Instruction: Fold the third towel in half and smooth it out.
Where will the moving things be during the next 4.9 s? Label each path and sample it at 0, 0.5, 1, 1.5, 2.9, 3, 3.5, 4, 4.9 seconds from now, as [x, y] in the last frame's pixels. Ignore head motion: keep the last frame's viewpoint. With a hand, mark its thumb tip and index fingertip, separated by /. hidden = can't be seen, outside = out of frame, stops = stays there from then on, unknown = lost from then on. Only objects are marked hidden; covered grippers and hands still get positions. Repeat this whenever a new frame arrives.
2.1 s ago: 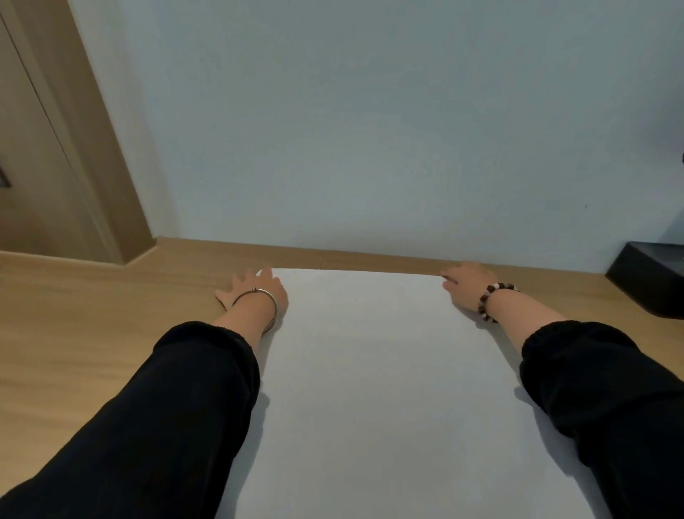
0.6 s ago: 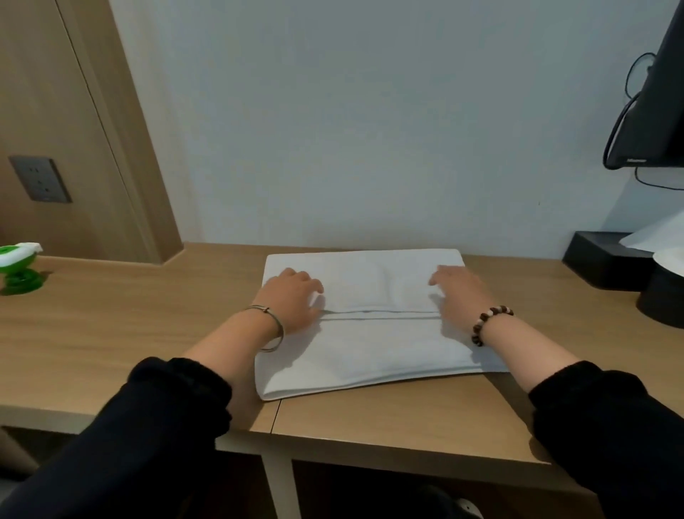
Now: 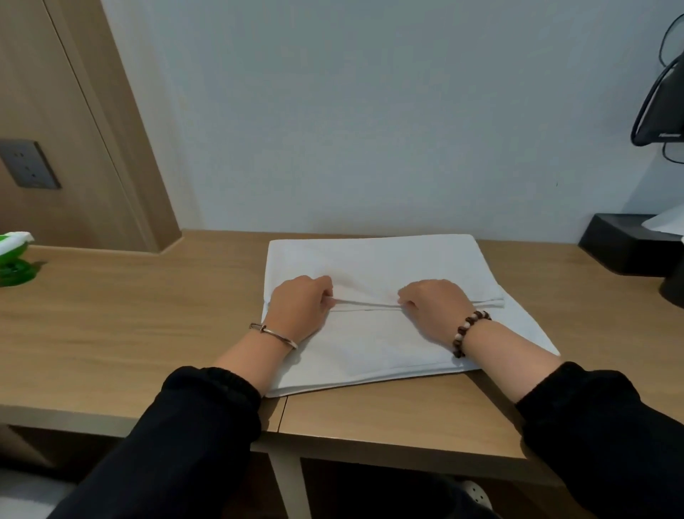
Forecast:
white towel: [383, 308] [384, 307] [384, 308] [384, 307] [373, 300] [383, 305] [385, 308] [387, 317] [388, 324]
left hand: [330, 293]/[328, 289] [333, 301]/[325, 305] [328, 299]/[329, 301] [329, 300]/[331, 300] [251, 283]/[277, 263] [257, 312]/[280, 299] [283, 331]/[292, 322] [283, 328]/[303, 320] [282, 357]/[285, 333]
right hand: [406, 295]/[406, 306] [405, 297]/[408, 306] [465, 297]/[459, 304] [440, 301]/[418, 286] [487, 276]/[456, 248] [483, 302]/[446, 275] [480, 328]/[444, 303] [472, 327]/[461, 333] [481, 360]/[466, 319]

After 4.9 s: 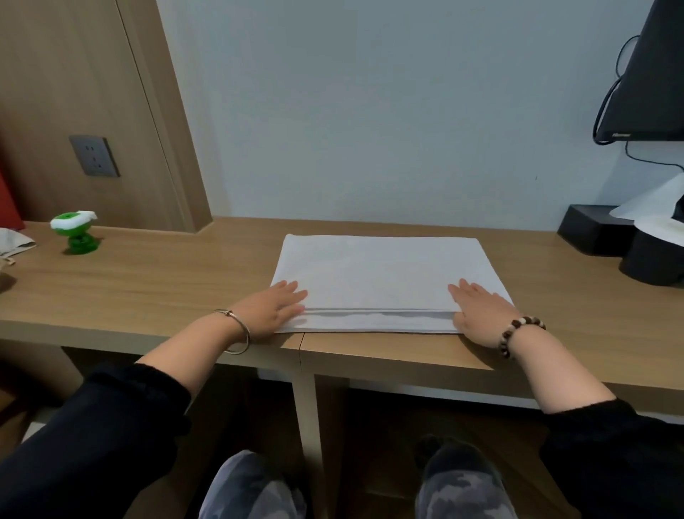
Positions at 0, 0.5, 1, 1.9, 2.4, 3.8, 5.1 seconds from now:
white towel: [385, 281] [386, 282] [388, 279] [387, 285] [385, 296] [379, 287] [383, 284]
left hand: [301, 303]/[302, 289] [285, 288]/[274, 290] [295, 256]/[299, 261] [302, 247]/[314, 245] [305, 231]/[306, 243] [352, 269]/[353, 260] [350, 270]/[339, 275]
right hand: [458, 310]/[449, 281] [500, 286]/[508, 304] [482, 272]/[472, 271] [469, 257]/[465, 260] [454, 223]/[459, 243] [398, 265]/[396, 255] [452, 266]/[452, 271]

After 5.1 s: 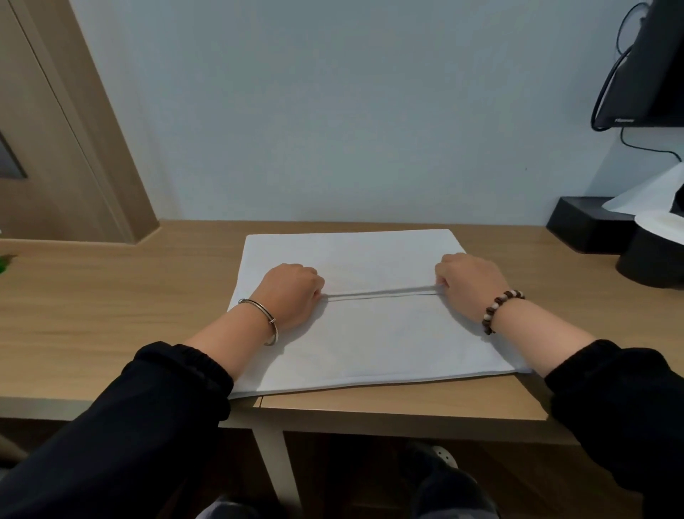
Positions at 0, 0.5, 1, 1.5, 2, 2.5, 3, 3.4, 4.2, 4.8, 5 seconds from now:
white towel: [363, 303] [362, 302] [358, 291] [364, 301] [365, 307] [365, 299] [365, 304] [374, 321] stops
left hand: [324, 288]/[311, 294] [282, 293]/[291, 282] [251, 215]/[270, 203] [257, 275]/[280, 259] [283, 278]/[293, 264] [281, 242]/[307, 221] [278, 279]/[309, 258] [304, 302]/[322, 276] [256, 261]/[255, 253] [265, 258]/[263, 217] [301, 261]/[300, 240]
right hand: [441, 278]/[442, 283] [431, 280]/[439, 283] [438, 208]/[428, 202] [431, 260]/[423, 262] [433, 265]/[416, 252] [432, 224]/[409, 216] [429, 261]/[419, 259] [347, 249]/[350, 233] [343, 268]/[349, 242] stops

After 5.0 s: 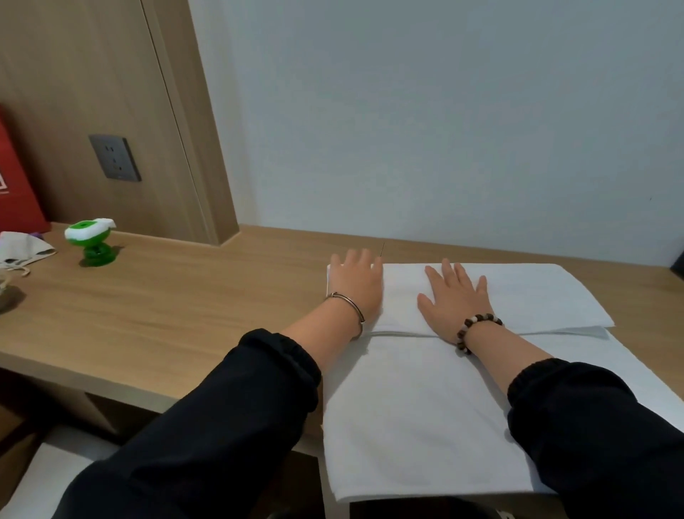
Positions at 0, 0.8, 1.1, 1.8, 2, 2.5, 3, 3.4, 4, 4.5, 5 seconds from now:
white towel: [454, 358] [361, 357] [342, 351] [346, 357] [348, 357] [348, 358] [347, 358] [356, 361] [362, 360] [423, 363] [415, 369]
left hand: [375, 281]/[376, 259] [361, 292]/[346, 277] [378, 298]/[356, 276] [379, 300]/[364, 273] [378, 301]/[365, 274] [379, 302]/[369, 276] [378, 303]/[375, 282] [385, 308]/[382, 284] [382, 311]/[386, 285] [414, 333]/[396, 318] [356, 319]/[367, 312]
right hand: [422, 291]/[429, 264] [434, 302]/[429, 298] [515, 341]/[481, 303] [526, 331]/[515, 335] [520, 336]/[501, 334] [530, 356]/[495, 340] [532, 339]/[521, 343] [468, 290]/[469, 310] [418, 271]/[427, 261] [482, 299]/[480, 275] [459, 317]/[443, 311]

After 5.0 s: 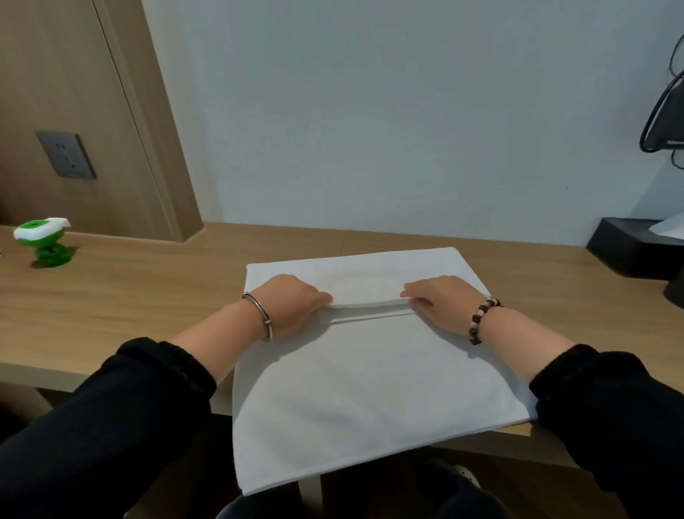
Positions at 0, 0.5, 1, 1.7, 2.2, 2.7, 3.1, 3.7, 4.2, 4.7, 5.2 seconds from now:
white towel: [374, 342] [374, 342] [376, 342] [371, 337] [380, 289] [384, 314] [383, 317] [371, 307] [363, 307] [412, 301] [420, 302]
left hand: [320, 301]/[330, 295] [308, 311]/[321, 297] [342, 286]/[338, 263] [287, 273]/[284, 259] [276, 253]/[288, 245] [326, 356]/[314, 318] [363, 303]/[351, 279] [324, 277]/[316, 257] [285, 280]/[280, 262] [323, 303]/[310, 303] [299, 314]/[286, 326]
right hand: [411, 294]/[398, 290] [423, 300]/[405, 292] [384, 280]/[382, 261] [422, 266]/[426, 254] [479, 251]/[467, 239] [486, 335]/[478, 321] [396, 287]/[397, 277] [416, 301]/[438, 276] [433, 305]/[436, 283] [376, 282]/[378, 264] [376, 284]/[373, 266]

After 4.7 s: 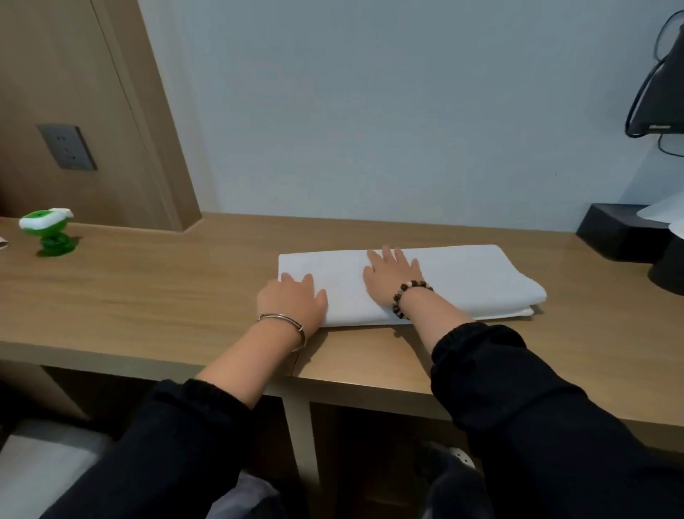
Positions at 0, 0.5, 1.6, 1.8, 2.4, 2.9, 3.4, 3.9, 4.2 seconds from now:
white towel: [404, 284] [411, 284] [408, 282] [410, 282] [410, 285] [385, 283] [377, 280] [348, 289] [345, 315]
left hand: [317, 285]/[306, 286] [294, 296]/[281, 306] [295, 293]/[287, 303] [295, 290]/[283, 297] [314, 288]/[305, 303] [271, 271]/[277, 263] [324, 288]/[322, 263] [332, 321]/[326, 286] [282, 397]/[308, 321]
right hand: [369, 266]/[372, 250] [369, 268]/[367, 251] [344, 280]/[339, 266] [345, 280]/[343, 265] [345, 279]/[344, 263] [353, 280]/[350, 261] [432, 272]/[430, 258] [384, 291]/[402, 296] [342, 320]/[345, 294]

